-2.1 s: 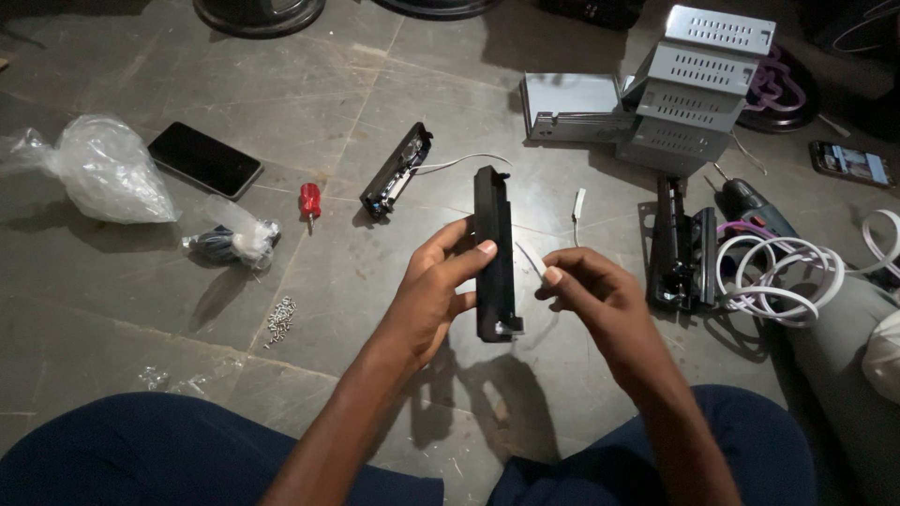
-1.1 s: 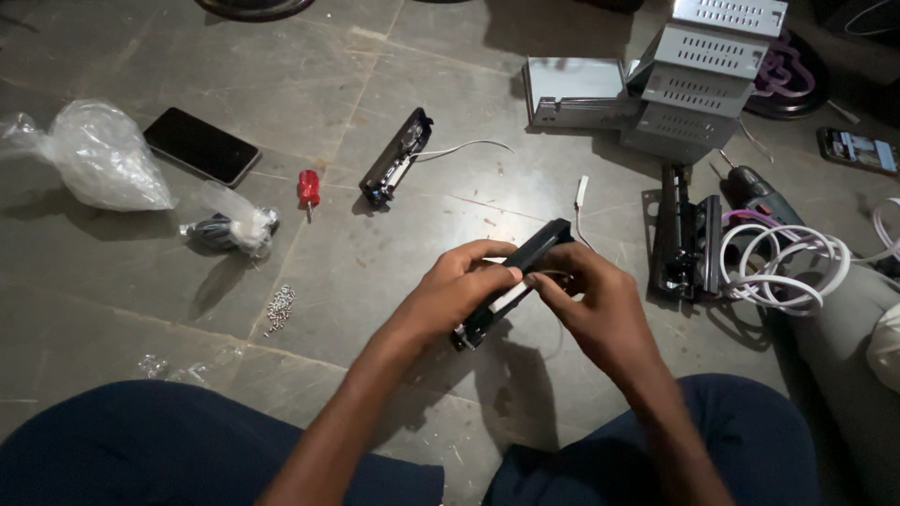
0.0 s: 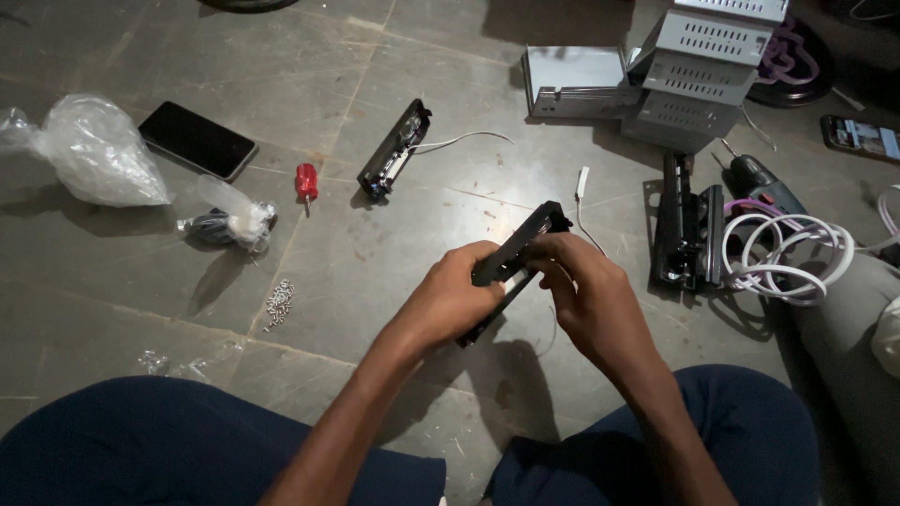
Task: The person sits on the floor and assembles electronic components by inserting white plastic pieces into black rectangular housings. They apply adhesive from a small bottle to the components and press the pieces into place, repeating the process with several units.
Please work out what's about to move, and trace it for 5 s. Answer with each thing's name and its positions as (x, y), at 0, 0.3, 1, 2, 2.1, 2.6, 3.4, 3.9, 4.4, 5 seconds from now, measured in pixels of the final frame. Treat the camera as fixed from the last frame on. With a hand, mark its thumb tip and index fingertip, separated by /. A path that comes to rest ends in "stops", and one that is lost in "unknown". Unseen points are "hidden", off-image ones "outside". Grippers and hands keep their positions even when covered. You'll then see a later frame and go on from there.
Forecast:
black rectangular housing: (515, 270) (514, 272) (510, 250) (509, 251) (507, 249) (492, 243) (505, 250) (498, 259) (488, 260) (483, 262)
white plastic strip with wire: (515, 285) (515, 284) (514, 261) hidden hidden (513, 262) (521, 265) (513, 263) (502, 264) (500, 271)
left hand: (495, 289)/(507, 271) (494, 290)/(510, 269) (509, 263)/(505, 245) (498, 272)/(497, 244) (501, 274)/(496, 239) (506, 265)/(500, 245) (521, 273)/(508, 243) (524, 276)/(511, 252) (500, 263)/(500, 255) (495, 249)/(491, 256)
right hand: (540, 270)/(531, 244) (538, 263)/(538, 242) (514, 263)/(514, 279) (515, 281)/(512, 250) (522, 286)/(519, 255) (520, 275)/(525, 262) (527, 272)/(526, 272) (520, 273)/(526, 279) (507, 278)/(515, 274) (504, 294)/(497, 239)

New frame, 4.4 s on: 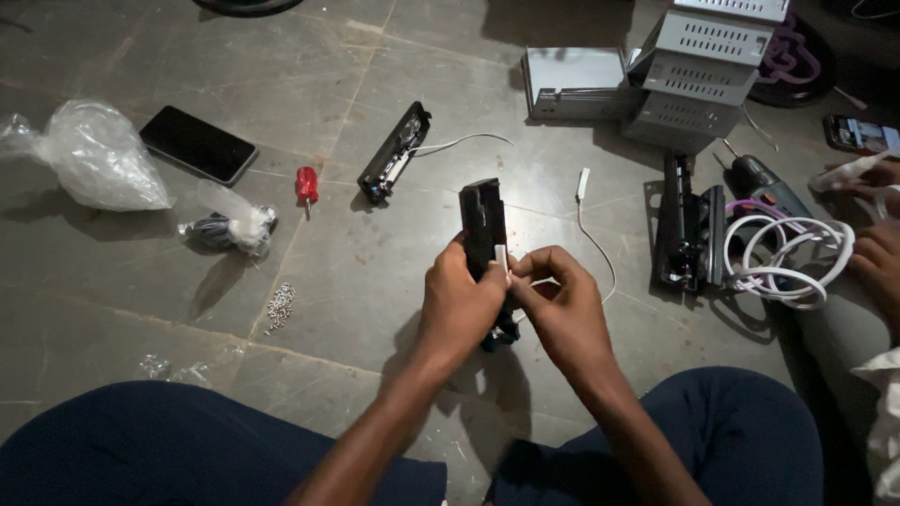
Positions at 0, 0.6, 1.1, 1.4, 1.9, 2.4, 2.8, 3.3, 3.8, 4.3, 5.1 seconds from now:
black rectangular housing: (488, 261) (482, 264) (460, 256) (428, 242) (439, 268) (432, 263) (458, 270) (481, 280) (449, 236) (434, 222) (439, 237)
white plastic strip with wire: (502, 266) (502, 273) (481, 263) (448, 249) (452, 278) (444, 273) (466, 282) (493, 296) (520, 311) stops
small white glue bottle: hidden (841, 173) (841, 173) (841, 173) (841, 173) (841, 173) (841, 173) (841, 173) (841, 173) (841, 173) (878, 163)
left hand: (499, 265)/(500, 256) (494, 251)/(491, 258) (469, 258)/(474, 244) (434, 248)/(442, 233) (447, 268)/(446, 267) (445, 262)/(438, 258) (459, 274)/(458, 265) (498, 277)/(487, 283) (464, 218)/(454, 251) (438, 199)/(443, 229) (447, 222)/(437, 231)
right hand: (507, 279)/(515, 276) (504, 296)/(496, 241) (499, 282)/(510, 238) (499, 327)/(497, 342) (567, 264)/(565, 257) (565, 299)/(574, 283) (500, 283)/(508, 262) (487, 297)/(492, 280) (545, 263)/(568, 262) (547, 261)/(558, 265) (829, 173)/(875, 165)

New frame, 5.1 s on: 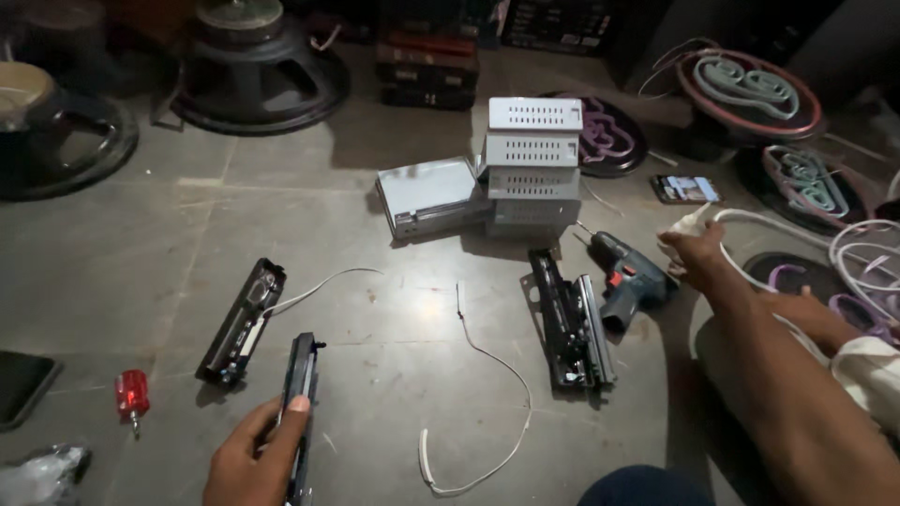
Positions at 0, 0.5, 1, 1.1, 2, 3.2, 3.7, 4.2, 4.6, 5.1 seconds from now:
black rectangular housing: (297, 419) (289, 426) (289, 417) (293, 414) (253, 472) (287, 474) (305, 476) (316, 481) stops
small white glue bottle: (689, 225) (662, 211) (656, 201) (652, 197) outside outside outside outside outside outside
left hand: (300, 403)/(297, 407) (291, 411)/(285, 415) (288, 408)/(287, 406) (283, 397)/(286, 397) (216, 482)/(253, 469) (247, 475)/(276, 490) (273, 477)/(302, 477) (285, 492)/(312, 480) stops
right hand: (658, 237)/(689, 223) (634, 217)/(678, 194) (649, 201)/(665, 194) (643, 202)/(658, 193) (407, 480)/(401, 432) (384, 490)/(372, 455) (375, 501)/(363, 467) (383, 494)/(367, 464) (384, 496)/(363, 468) (383, 500)/(361, 469)

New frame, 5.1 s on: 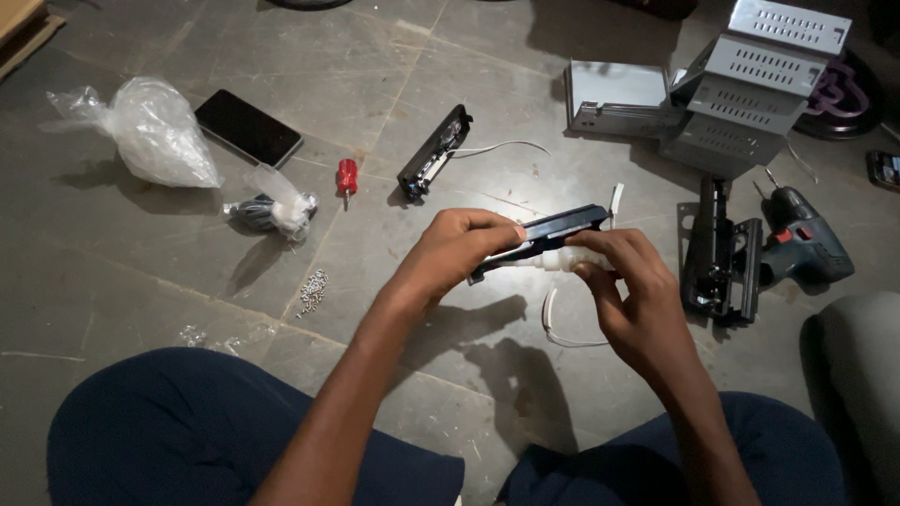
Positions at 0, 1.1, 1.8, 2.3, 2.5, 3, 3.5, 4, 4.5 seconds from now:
small white glue bottle: (571, 259) (572, 257) (570, 258) (574, 256) (576, 254) (589, 250) (591, 250) (589, 249) (604, 243)
right hand: (582, 268)/(571, 241) (584, 269)/(572, 244) (584, 270)/(571, 244) (587, 265)/(575, 238) (588, 264)/(576, 241) (603, 259)/(595, 235) (608, 260)/(597, 235) (605, 258)/(596, 233) (624, 254)/(613, 229)

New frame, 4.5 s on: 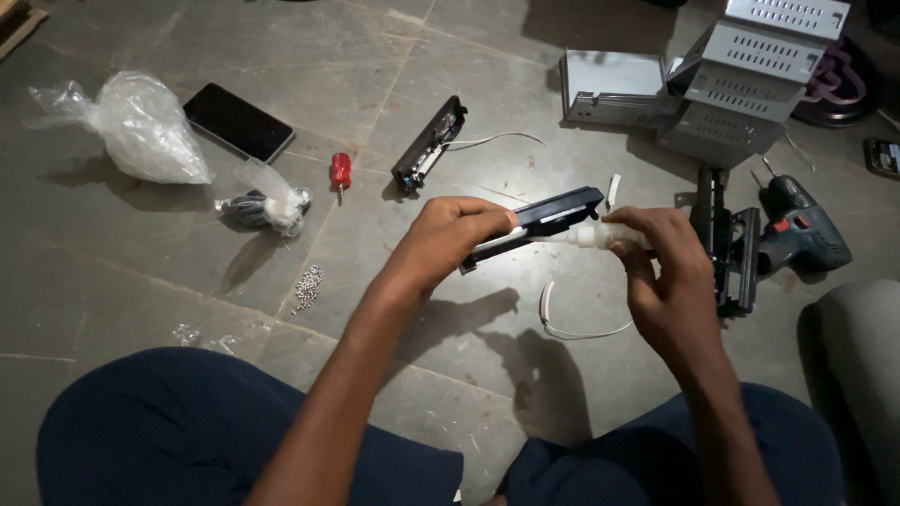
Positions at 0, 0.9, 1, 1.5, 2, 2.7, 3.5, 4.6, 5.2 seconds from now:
black rectangular housing: (532, 226) (532, 226) (533, 226) (512, 208) (507, 201) (509, 203) (505, 191) (518, 201) (538, 214)
white plastic strip with wire: (544, 301) (544, 301) (544, 301) (544, 301) (544, 301) (544, 301) (561, 254) (561, 242) (558, 242)
small white glue bottle: (600, 235) (601, 234) (600, 234) (693, 205) (670, 224) hidden hidden hidden hidden
black housing with silver interior: (709, 235) (709, 235) (709, 235) (709, 235) (709, 235) (678, 226) (683, 220) stops
left hand: (510, 218)/(515, 231) (510, 221)/(517, 230) (510, 220)/(517, 230) (493, 197)/(499, 213) (487, 193)/(494, 206) (491, 192)/(497, 207) (486, 190)/(490, 190) (510, 207)/(511, 200) (530, 226)/(525, 210)
right hand: (621, 245)/(609, 220) (625, 245)/(609, 220) (624, 246)/(608, 223) (710, 215)/(700, 208) (655, 233)/(676, 218) (650, 251)/(663, 253) (564, 261)/(556, 248) (566, 241)/(563, 243) (562, 246)/(565, 220)

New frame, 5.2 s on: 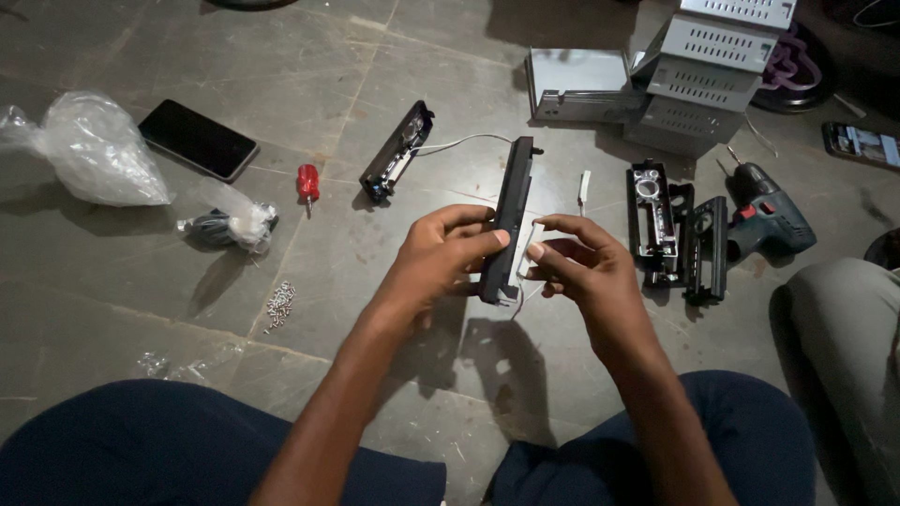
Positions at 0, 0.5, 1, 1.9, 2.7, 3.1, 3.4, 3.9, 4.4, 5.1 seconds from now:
left hand: (501, 234)/(496, 217) (505, 237)/(500, 219) (509, 244)/(504, 223) (508, 244)/(503, 221) (510, 242)/(508, 218) (509, 243)/(507, 219) (511, 246)/(507, 219) (507, 248)/(506, 219) (516, 249)/(517, 229) (519, 249)/(516, 224)
right hand: (535, 252)/(538, 225) (528, 256)/(531, 228) (527, 253)/(529, 225) (522, 247)/(530, 218) (527, 245)/(535, 215) (528, 246)/(533, 216) (527, 246)/(532, 216) (525, 246)/(530, 217) (523, 242)/(533, 221) (529, 241)/(519, 239)

